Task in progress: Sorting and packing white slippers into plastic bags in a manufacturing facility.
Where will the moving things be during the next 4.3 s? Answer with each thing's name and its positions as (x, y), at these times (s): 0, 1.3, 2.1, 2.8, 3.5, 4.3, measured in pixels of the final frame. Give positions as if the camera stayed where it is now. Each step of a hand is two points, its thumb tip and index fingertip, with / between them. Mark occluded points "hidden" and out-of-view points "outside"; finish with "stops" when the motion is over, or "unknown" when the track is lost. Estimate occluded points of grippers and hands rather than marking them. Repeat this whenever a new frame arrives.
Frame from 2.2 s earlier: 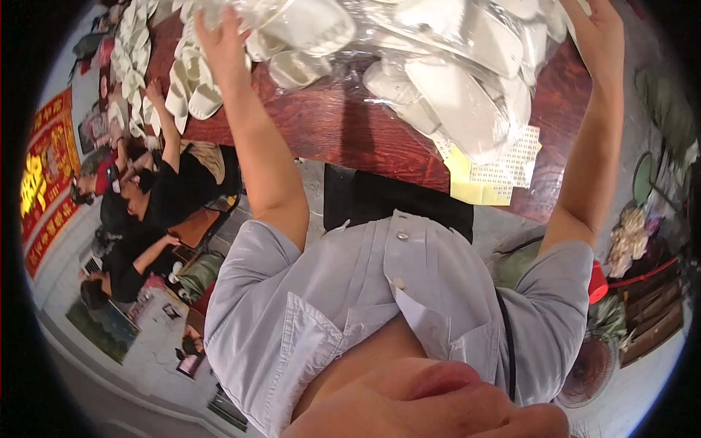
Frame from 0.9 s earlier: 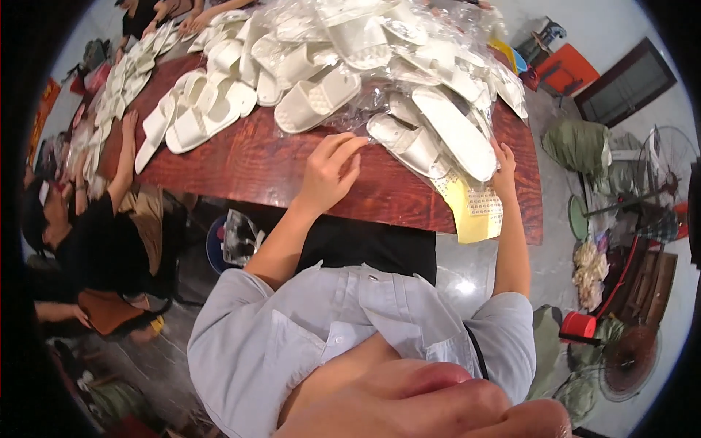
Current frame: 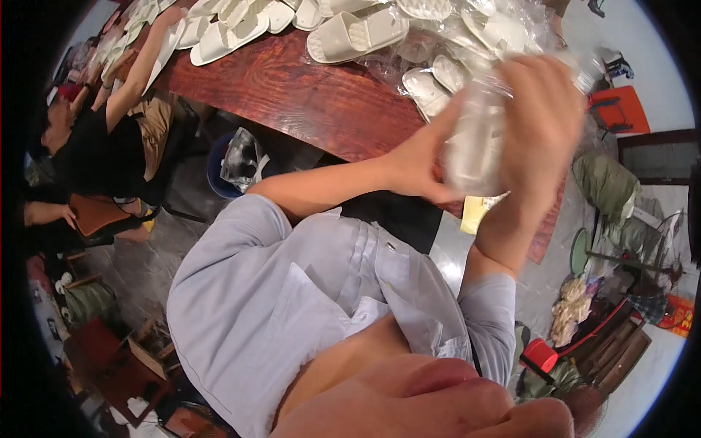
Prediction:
pair of white slippers: (479, 137) (353, 138) (345, 138) (345, 138) (363, 139) (401, 151)
clear plastic bag: (482, 126) (335, 127) (336, 129) (336, 129) (345, 134) (376, 145)
bagged pair of white slippers: hidden (426, 58) (421, 35) hidden hidden hidden
left hand: (462, 196)/(473, 104) (347, 108)/(355, 84) (422, 64)/(424, 59) outside (340, 106)/(348, 88) (401, 129)/(402, 105)
right hand: (500, 89)/(506, 72) (446, 139)/(451, 123) (467, 100)/(483, 78) (450, 182)/(450, 171) (435, 142)/(438, 126) (402, 171)/(395, 158)

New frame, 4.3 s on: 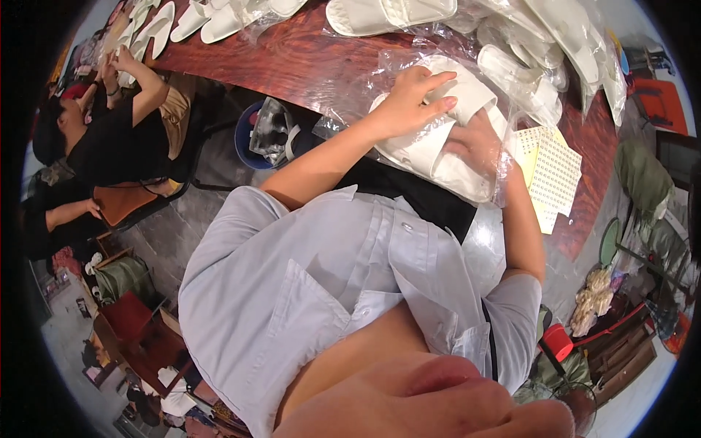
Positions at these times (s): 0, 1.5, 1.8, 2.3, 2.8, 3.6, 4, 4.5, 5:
pair of white slippers: (449, 131) (478, 140) (535, 172) (318, 181) (458, 92) (461, 117) (456, 120) (465, 124) (464, 123)
clear plastic bag: (422, 120) (401, 112) (406, 112) (479, 109) (396, 99) (388, 129) stops
left hand: (450, 105)/(451, 77) (431, 108)/(439, 76) (440, 109)/(447, 77) (446, 103)/(450, 70) (437, 92)/(440, 62) (424, 95)/(441, 71) (459, 104)/(489, 81) (454, 103)/(488, 81) (453, 101)/(486, 79)
right hand: (448, 149)/(440, 134) (484, 150)/(481, 144) (547, 192)/(545, 174) (379, 159)/(365, 144) (467, 94)/(460, 84) (460, 116)/(452, 101) (479, 156)/(479, 146) (534, 190)/(538, 184) (548, 229)/(551, 226)

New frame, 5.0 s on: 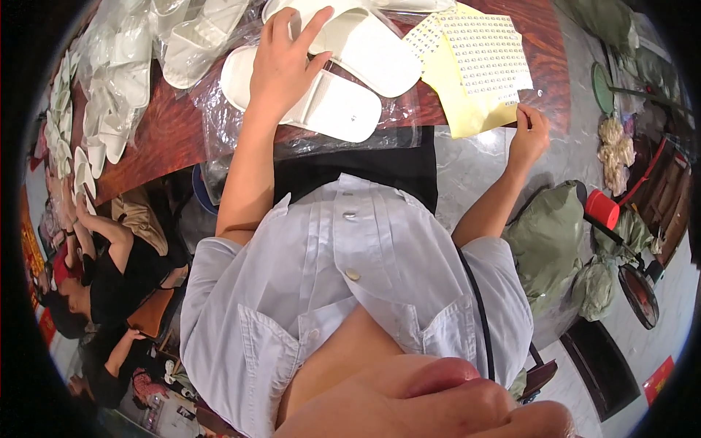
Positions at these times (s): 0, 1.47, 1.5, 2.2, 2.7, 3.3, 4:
small size sticker: hidden (524, 102) (524, 101) (530, 106) (413, 62) (409, 65) (405, 67)
left hand: (326, 53)/(335, 11) (331, 51)/(342, 10) (331, 51)/(342, 10) (336, 52)/(340, 6) (341, 49)/(345, 3) (341, 46)/(350, 7) (336, 40)/(336, 5)
right hand: (521, 111)/(523, 106) (525, 112)/(527, 106) (525, 112)/(527, 106) (532, 115)/(533, 110) (413, 64)/(410, 57) (414, 70)/(416, 55) (347, 75)/(343, 67)

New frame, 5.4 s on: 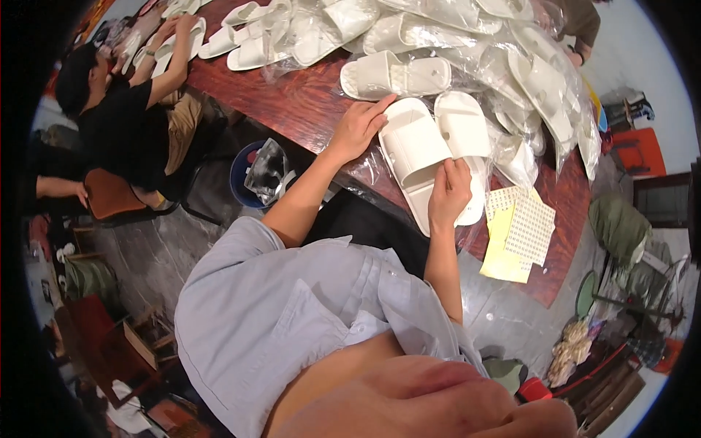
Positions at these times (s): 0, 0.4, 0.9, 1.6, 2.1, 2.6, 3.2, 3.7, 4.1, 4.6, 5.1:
pair of white slippers: (438, 153) (441, 159) (419, 181) (443, 177) (264, 91) (283, 11) (228, 9) (228, 9) (228, 9) hidden hidden
clear plastic bag: (400, 170) (400, 170) (400, 170) (400, 170) (401, 163) (412, 158) (399, 158) (403, 164) (397, 166) (398, 172) (369, 211)
pair of white slippers: hidden outside outside outside outside outside outside outside outside (478, 126) (457, 146)
clear plastic bag: hidden hidden hidden hidden outside outside outside outside outside (486, 136) (468, 152)
small size sticker: hidden hidden hidden (458, 179) (312, 81) hidden hidden hidden hidden hidden hidden
left hand: (386, 120)/(394, 98) (382, 106)/(389, 93) (436, 168)/(440, 130) (420, 131)/(423, 89) (252, 65)/(233, 45) (240, 11)/(225, 5) (445, 189)/(455, 177) (448, 192)/(472, 191) (456, 196)/(469, 190) (451, 192)/(465, 170) (456, 191)/(461, 175)
right hand: (440, 170)/(443, 163) (445, 176)/(446, 163) (436, 167)/(434, 158) (464, 184)/(469, 179) (453, 180)/(464, 167) (453, 183)/(464, 170) (454, 189)/(462, 173) (420, 6)/outside (554, 37)/(541, 29) (564, 168)/(556, 182) (544, 152)/(538, 167)

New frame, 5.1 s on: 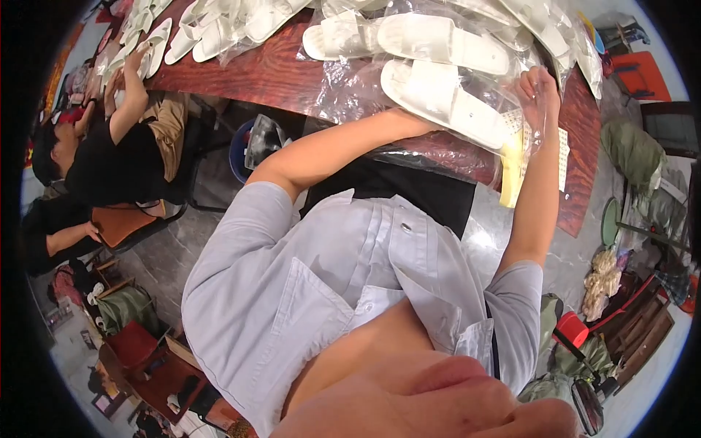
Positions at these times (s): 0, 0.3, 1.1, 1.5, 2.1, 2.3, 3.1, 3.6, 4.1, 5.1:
pair of white slippers: (447, 74) (457, 79) (434, 110) (433, 110) (394, 130) (414, 107) (408, 116) (417, 112) (418, 109) (416, 106)
clear plastic bag: (460, 79) (466, 84) (445, 110) (447, 114) (410, 130) (428, 114) (420, 120) (426, 119) (421, 114) (429, 107)
white slipper in plastic wrap: (350, 38) (350, 38) (350, 38) (371, 36) (373, 40) (369, 37) (365, 38) (368, 38) (366, 39) (340, 20)
left hand: (457, 124)/(459, 107) (454, 151)/(461, 124) (358, 67)/(362, 54) (353, 43)/(350, 34) (368, 28)/(363, 24) (385, 13)/(381, 5) (391, 75)/(401, 49) (368, 23)/(363, 5) (341, 34)/(318, 19) (390, 35)/(375, 24)
right hand: (542, 72)/(540, 88) (553, 105)/(553, 88) (547, 129)/(532, 125) (469, 142)/(467, 134) (418, 145)/(402, 140) (432, 124)/(415, 116) (412, 123)/(400, 113) (421, 125)/(411, 117) (425, 123)/(411, 112) (426, 120)/(411, 108)

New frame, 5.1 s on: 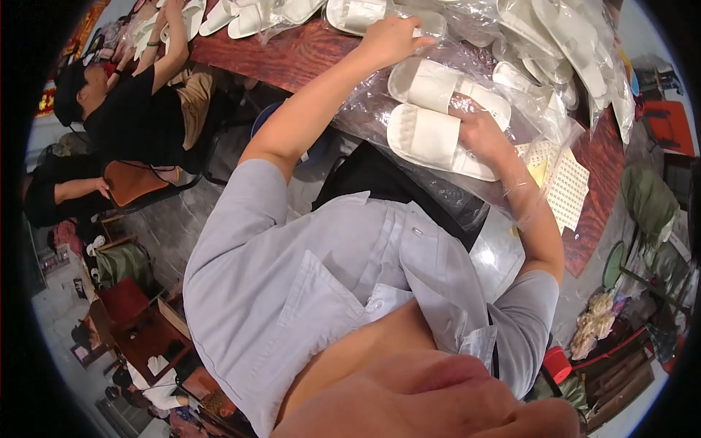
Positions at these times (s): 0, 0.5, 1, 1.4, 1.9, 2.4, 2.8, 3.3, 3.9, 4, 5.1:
pair of white slippers: (447, 118) (454, 124) (474, 135) (506, 162) (586, 243) (452, 84) (482, 111) (480, 121) stops
clear plastic bag: (460, 123) (451, 118) (439, 111) (421, 102) (425, 106) (384, 86) (398, 97) stops
white slipper in plastic wrap: (383, 18) (371, 25) (368, 27) (368, 27) (368, 27) (368, 27) (368, 27) (368, 27) hidden hidden hidden
left hand: (431, 41)/(418, 27) (402, 23)/(404, 19) (464, 97)/(480, 73) (455, 122)/(472, 98) (463, 115)/(477, 93) (448, 94)/(454, 67) (435, 91)/(438, 76) (446, 88)/(456, 68) (478, 113)/(496, 92) (480, 113)/(498, 96) (481, 119)/(496, 99)
right hand: (455, 133)/(441, 119) (458, 139)/(451, 124) (477, 144)/(473, 128) (510, 178)/(507, 162) (549, 236)/(564, 212) (455, 95)/(449, 80) (477, 110)/(482, 107) (497, 136)/(488, 118) (466, 149)/(469, 142) (461, 148)/(464, 141) (464, 174)/(471, 170)

